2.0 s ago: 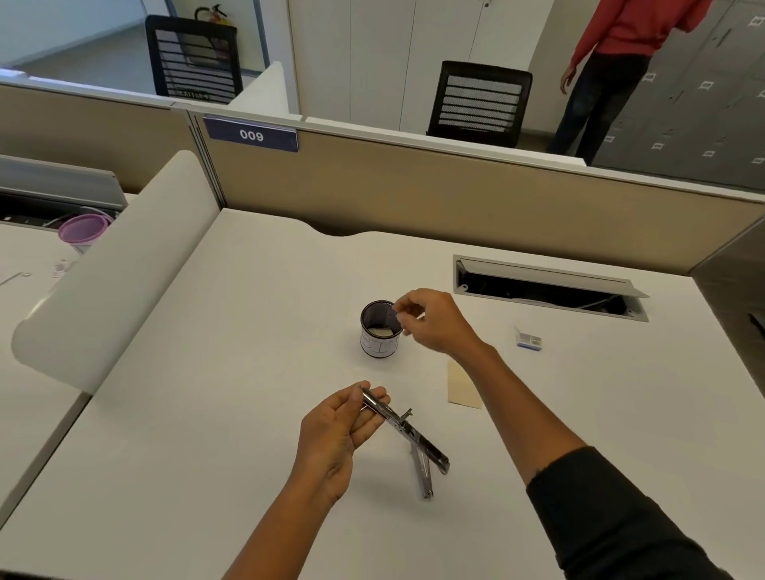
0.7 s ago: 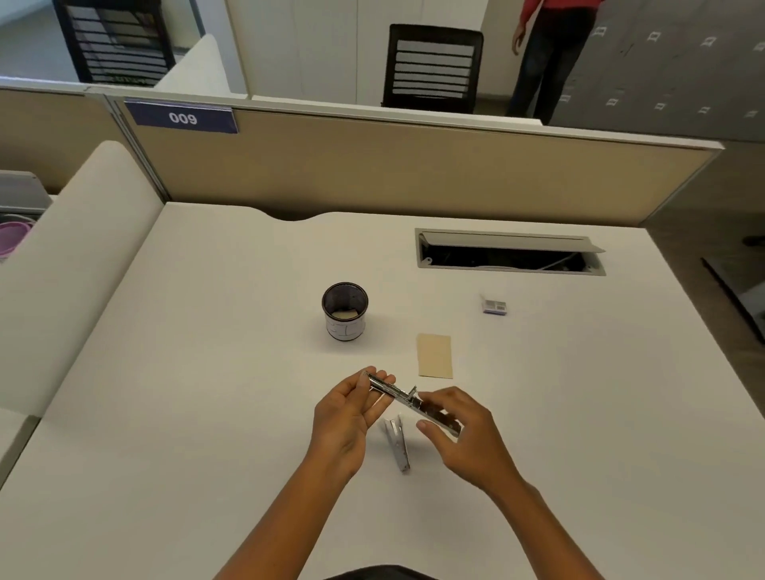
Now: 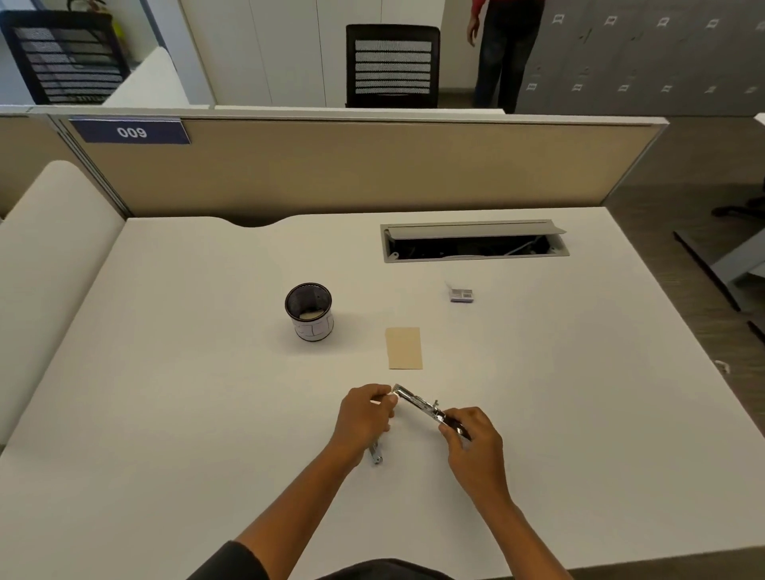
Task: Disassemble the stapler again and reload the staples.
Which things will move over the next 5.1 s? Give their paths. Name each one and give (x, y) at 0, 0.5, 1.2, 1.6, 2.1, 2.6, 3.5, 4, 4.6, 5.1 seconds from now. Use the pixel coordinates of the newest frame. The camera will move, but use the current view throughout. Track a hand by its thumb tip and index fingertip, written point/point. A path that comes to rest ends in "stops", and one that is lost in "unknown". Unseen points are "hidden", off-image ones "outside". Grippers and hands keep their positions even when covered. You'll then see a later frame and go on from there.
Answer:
small staple box: (461, 294) (461, 294) (461, 294) (461, 294) (459, 307) (403, 354) (359, 383) (357, 388) (360, 405) (362, 416)
left hand: (391, 395)/(390, 391) (384, 412)/(388, 405) (373, 415)/(379, 408) (363, 417)/(371, 410) (363, 413)/(369, 405) (385, 359)/(385, 342) (341, 377)/(353, 354) (339, 385)/(354, 364) (341, 397)/(364, 382) (342, 410)/(364, 389)
right hand: (444, 431)/(443, 418) (437, 440)/(435, 427) (472, 377)/(475, 360) (466, 313)/(468, 283) (464, 310)/(464, 301) (405, 364)/(415, 342) (366, 399)/(369, 392) (357, 407)/(372, 401) (365, 391)/(354, 383) (356, 392)/(356, 396)

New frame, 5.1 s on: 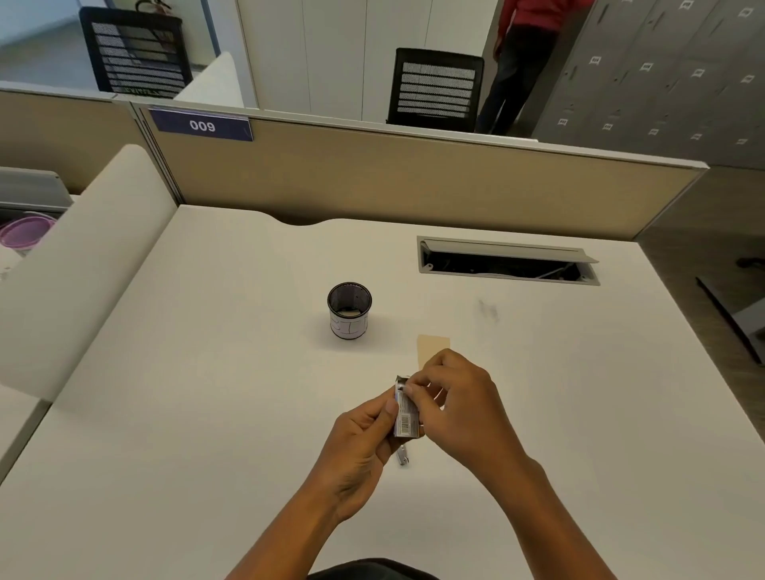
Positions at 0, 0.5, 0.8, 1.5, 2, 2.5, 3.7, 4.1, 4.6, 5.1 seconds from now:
small staple box: (406, 410) (408, 415) (405, 408) (403, 406) (406, 407) (405, 411) (403, 402) (450, 357) (498, 326) (491, 300)
left hand: (394, 400)/(414, 384) (395, 403)/(416, 391) (392, 397)/(412, 383) (389, 398)/(411, 386) (399, 398)/(394, 370) (401, 399)/(393, 372) (393, 390)/(397, 372) (384, 382)/(400, 387) (383, 394)/(404, 401) (363, 403)/(385, 406)
right hand: (408, 385)/(407, 389) (411, 388)/(414, 389) (418, 374)/(415, 383) (433, 367)/(416, 350) (414, 358)/(417, 364) (403, 384)/(405, 383) (397, 429)/(404, 384) (438, 368)/(460, 359) (485, 323)/(502, 332) (479, 293)/(501, 305)

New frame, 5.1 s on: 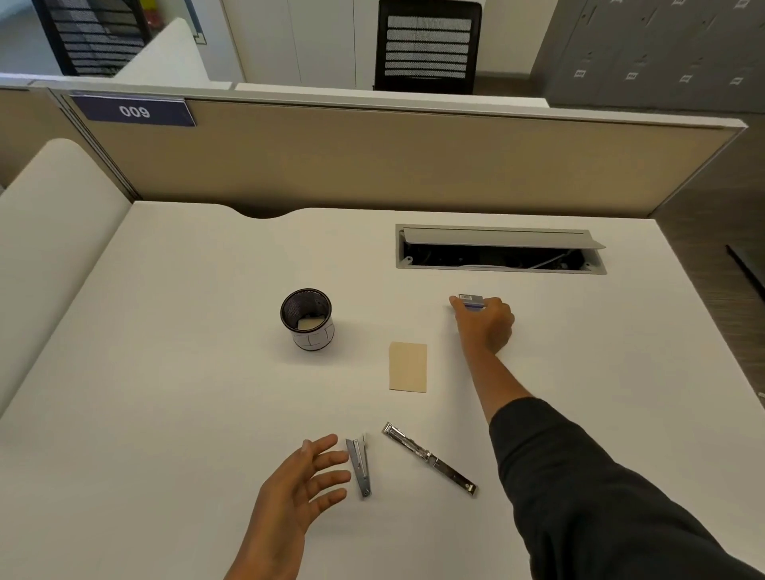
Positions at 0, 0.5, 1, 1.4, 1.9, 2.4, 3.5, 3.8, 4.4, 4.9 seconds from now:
metal stapler: (430, 458) (430, 458) (430, 458) (432, 463) (430, 465) (426, 454) (433, 443) (427, 433) (395, 417) (383, 419)
left hand: (306, 441)/(335, 441) (312, 444)/(339, 445) (383, 448)/(383, 426) (387, 450)/(401, 419) (387, 448)/(395, 441) (391, 438)/(398, 432) (389, 432)/(393, 421) (381, 423)/(384, 407) (365, 414)/(368, 399) (356, 414)/(359, 401)
right hand: (457, 296)/(483, 307) (445, 305)/(486, 309) (489, 384)/(489, 373) (473, 440)/(478, 430) (458, 453)/(465, 444) (450, 460)/(455, 451) (454, 424)/(455, 402) (436, 405)/(434, 384) (405, 411)/(391, 386) (399, 414)/(383, 392)

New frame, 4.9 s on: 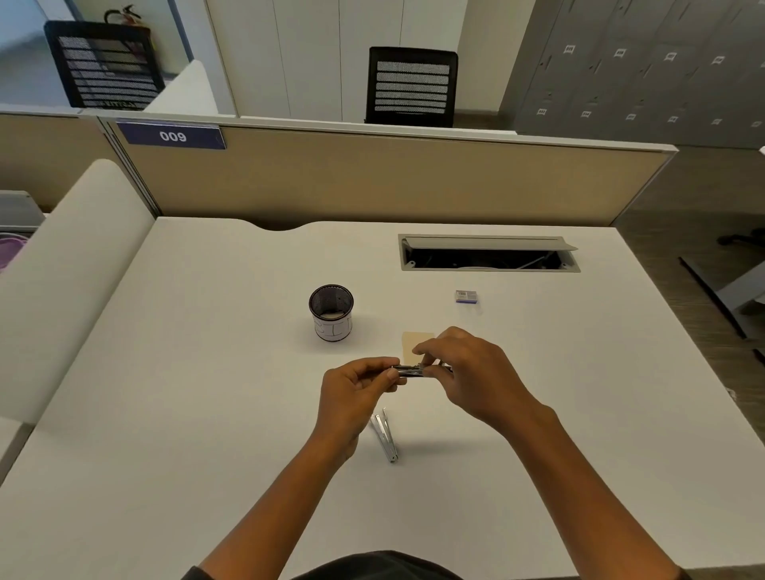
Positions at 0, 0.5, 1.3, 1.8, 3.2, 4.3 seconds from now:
metal stapler: (417, 372) (410, 369) (397, 348) (395, 357) (402, 360) (395, 394)
left hand: (393, 371)/(396, 360) (387, 370)/(390, 358) (371, 358)/(376, 342) (370, 364)/(373, 348) (365, 369)/(365, 355) (388, 385)/(387, 377)
right hand: (430, 368)/(416, 350) (422, 362)/(411, 349) (414, 341)/(402, 321) (402, 352)/(403, 337) (410, 350)/(416, 326) (397, 409)/(402, 392)

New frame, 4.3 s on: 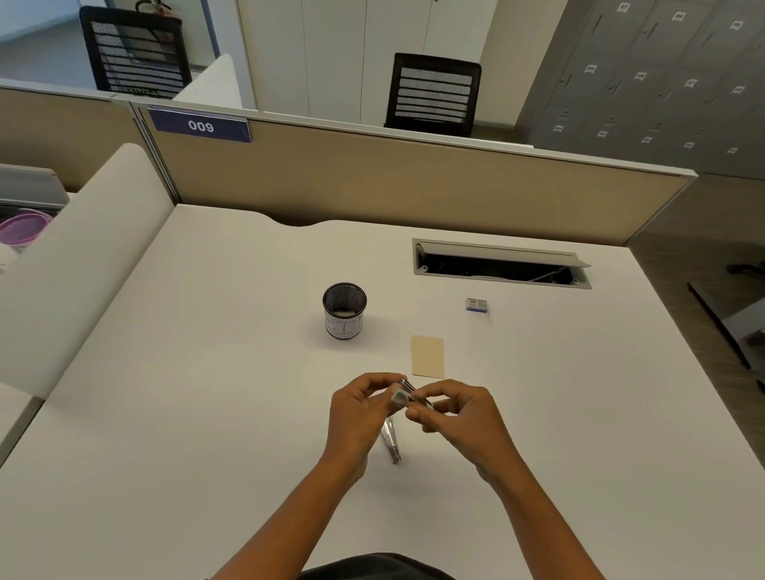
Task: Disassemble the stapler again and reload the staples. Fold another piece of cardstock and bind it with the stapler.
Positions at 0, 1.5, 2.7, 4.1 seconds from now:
metal stapler: (408, 395) (432, 378) (426, 368) (469, 402)
left hand: (400, 385)/(399, 377) (409, 383)/(411, 354) (403, 371)/(406, 347) (422, 371)/(417, 354)
right hand: (408, 410)/(414, 394) (419, 390)/(423, 365) (416, 374)/(419, 356) (459, 407)/(467, 395)

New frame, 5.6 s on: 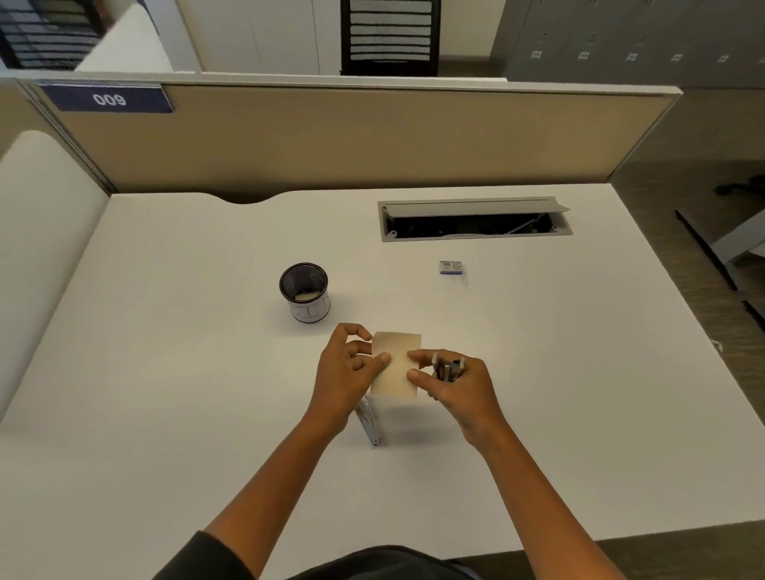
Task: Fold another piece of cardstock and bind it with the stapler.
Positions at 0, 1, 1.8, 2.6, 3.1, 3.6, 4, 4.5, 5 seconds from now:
metal stapler: (449, 370) (405, 367) (405, 370) (360, 399) (359, 394) (363, 399) (368, 402) (373, 392) (425, 376)
tan cardstock piece: (396, 364) (366, 372) (322, 364) (340, 357) (345, 361) (343, 362) (351, 364) (337, 358) (330, 370)
left hand: (387, 355)/(369, 339) (348, 366)/(355, 359) (303, 366)/(301, 365) (324, 362)/(318, 363) (332, 364)/(327, 360) (343, 357)/(353, 358) (354, 359)/(362, 365) (316, 355)/(333, 356) (328, 374)/(321, 362)
right hand: (410, 372)/(413, 354) (381, 368)/(380, 366) (375, 361)/(379, 376) (346, 373)/(337, 385) (342, 370)/(336, 377) (343, 361)/(338, 371) (347, 366)/(345, 379) (351, 378)/(350, 379) (415, 376)/(434, 399)

